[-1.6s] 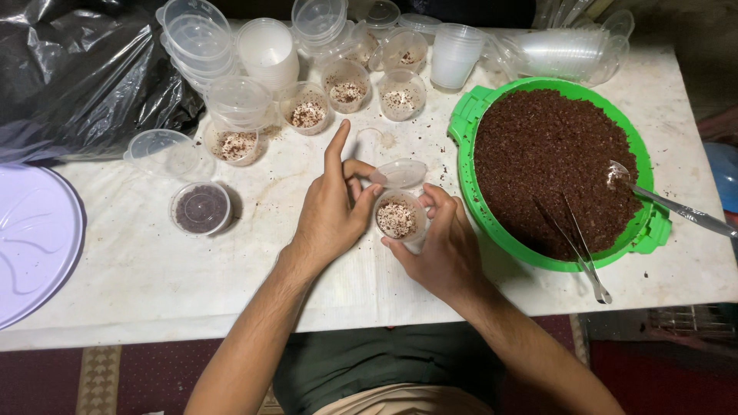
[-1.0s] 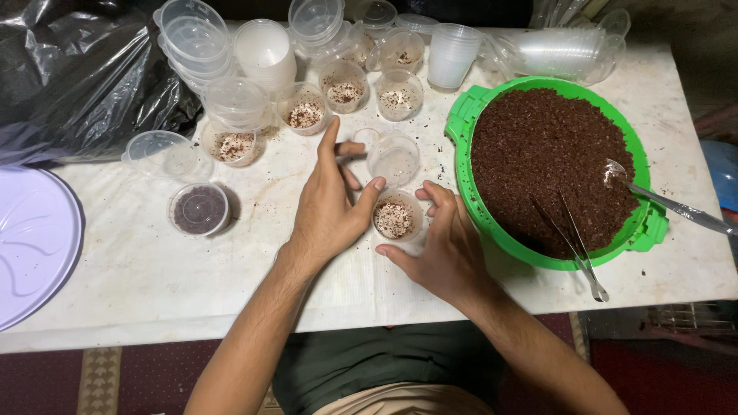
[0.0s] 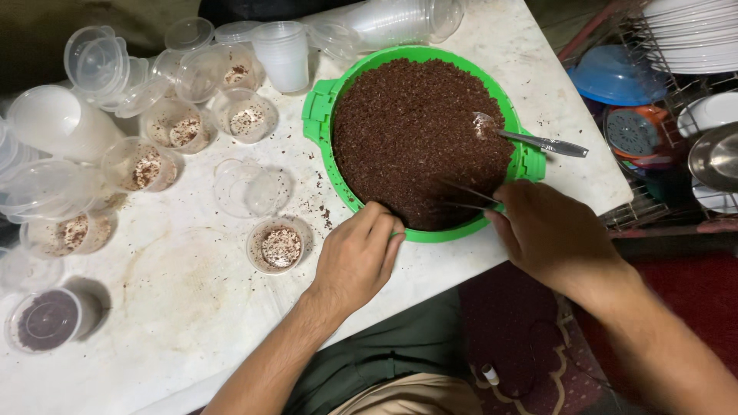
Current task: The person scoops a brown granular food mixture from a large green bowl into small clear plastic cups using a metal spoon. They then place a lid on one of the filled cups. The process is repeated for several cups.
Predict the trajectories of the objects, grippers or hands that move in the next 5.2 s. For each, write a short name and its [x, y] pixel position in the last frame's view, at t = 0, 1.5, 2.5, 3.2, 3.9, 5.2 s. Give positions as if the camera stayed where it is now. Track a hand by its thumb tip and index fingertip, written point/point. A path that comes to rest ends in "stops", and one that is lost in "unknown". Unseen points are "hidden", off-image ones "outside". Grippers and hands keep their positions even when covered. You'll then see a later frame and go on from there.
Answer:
metal tongs: [482, 202] [464, 197] [464, 196] [468, 188] [474, 174] [355, 214]
left hand: [399, 231]/[393, 236] [396, 232]/[388, 241] [397, 232]/[390, 242] [397, 232]/[390, 243] [350, 183]/[372, 156] [201, 232]/[245, 186]
right hand: [493, 220]/[506, 209] [474, 209]/[493, 205] [473, 200]/[485, 201] [481, 189]/[485, 195] [492, 177]/[499, 187] [371, 211]/[391, 215]

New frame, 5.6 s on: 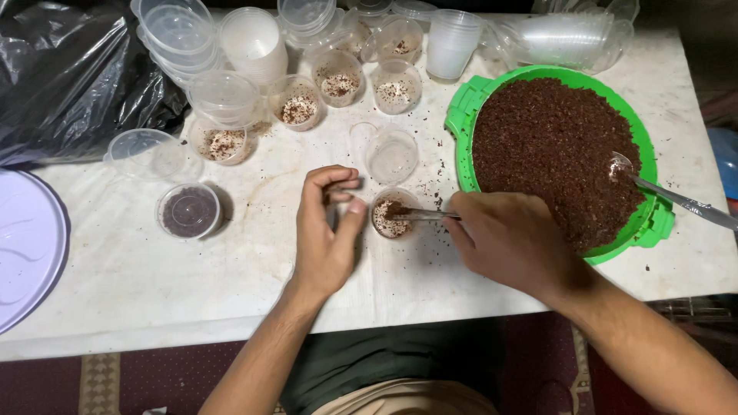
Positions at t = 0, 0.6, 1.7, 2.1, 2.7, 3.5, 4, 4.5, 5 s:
metal tongs: [436, 214] [428, 224] [428, 216] [434, 214] [428, 220] [433, 217] [577, 200] [597, 214] [581, 224]
left hand: [358, 204]/[348, 171] [407, 238]/[380, 201] [406, 240]/[379, 202] [406, 241]/[375, 203] [408, 241]/[375, 202] [410, 243]/[377, 200] [473, 269]/[451, 234] [508, 226]/[517, 225] [502, 231]/[506, 233]
right hand: [453, 219]/[466, 225] [442, 236]/[456, 237] [456, 223]/[459, 236] [470, 221]/[472, 236] [456, 229]/[463, 243] [457, 224]/[466, 239] [595, 220]/[612, 210] [608, 225]/[623, 221] [592, 229]/[600, 232]

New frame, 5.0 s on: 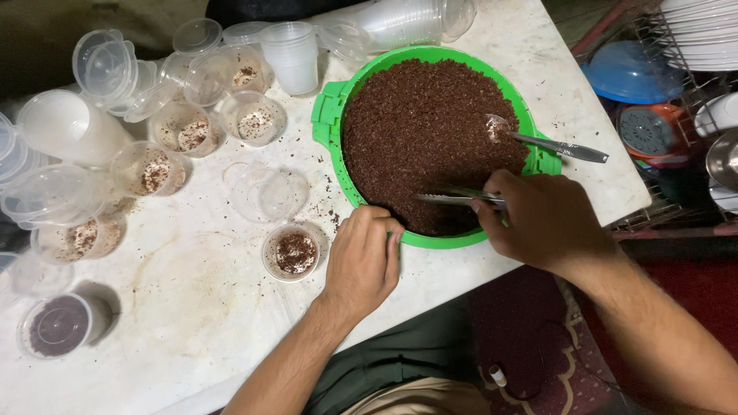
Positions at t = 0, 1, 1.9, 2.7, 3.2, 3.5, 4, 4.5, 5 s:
metal tongs: [470, 198] [464, 190] [473, 182] [410, 213] [341, 236] [326, 243] [325, 248] [286, 247] [305, 232]
left hand: [395, 232]/[398, 233] [393, 233]/[398, 236] [346, 189]/[363, 169] [305, 197]/[350, 165] [157, 287]/[190, 237] [291, 296]/[245, 249] [312, 270]/[274, 248] [311, 267]/[271, 246] [311, 269]/[269, 244]
right hand: [478, 202]/[492, 199] [474, 193]/[476, 195] [487, 181]/[514, 203] [428, 212]/[442, 232] [360, 232]/[364, 243] [341, 253]/[353, 236] [338, 257]/[355, 248] [279, 257]/[266, 245] [294, 233]/[285, 232]

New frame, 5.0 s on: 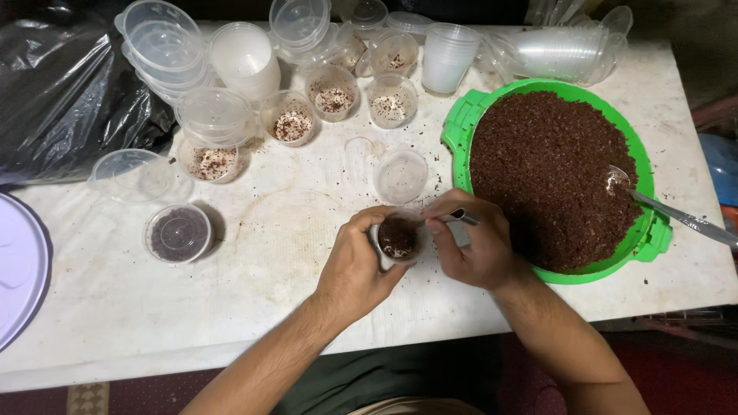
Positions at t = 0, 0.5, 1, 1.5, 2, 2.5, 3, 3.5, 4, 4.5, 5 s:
metal tongs: [444, 219] [445, 228] [438, 232] [447, 236] [458, 231] [446, 247] [440, 239] [444, 239] [453, 232] [441, 233] [437, 243]
right hand: [429, 217]/[425, 213] [428, 225]/[422, 222] [428, 230]/[421, 228] [430, 236]/[424, 234] [449, 229]/[444, 225] [428, 237]/[422, 237] [428, 239]/[422, 235] [431, 242]/[426, 232] [443, 229]/[437, 225] [426, 231]/[426, 228] [423, 240]/[417, 238]

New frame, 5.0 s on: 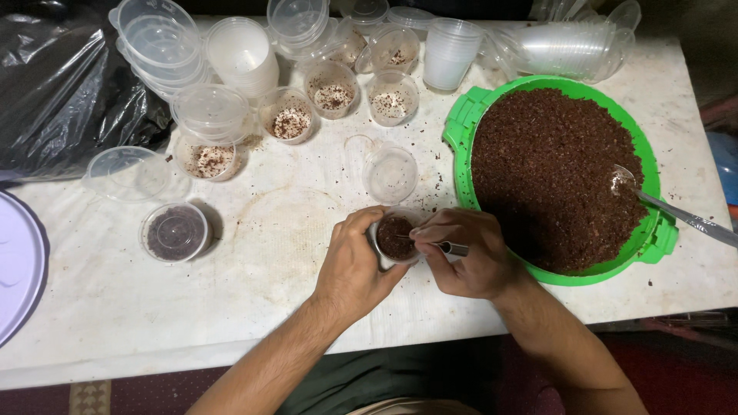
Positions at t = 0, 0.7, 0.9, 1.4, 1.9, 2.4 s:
metal tongs: [436, 244] [437, 242] [439, 237] [467, 259] [450, 249] [448, 254]
right hand: [421, 242]/[415, 240] [419, 233]/[416, 232] [421, 231]/[419, 231] [464, 263]/[466, 251] [479, 271]/[469, 250] [471, 270]/[458, 263]

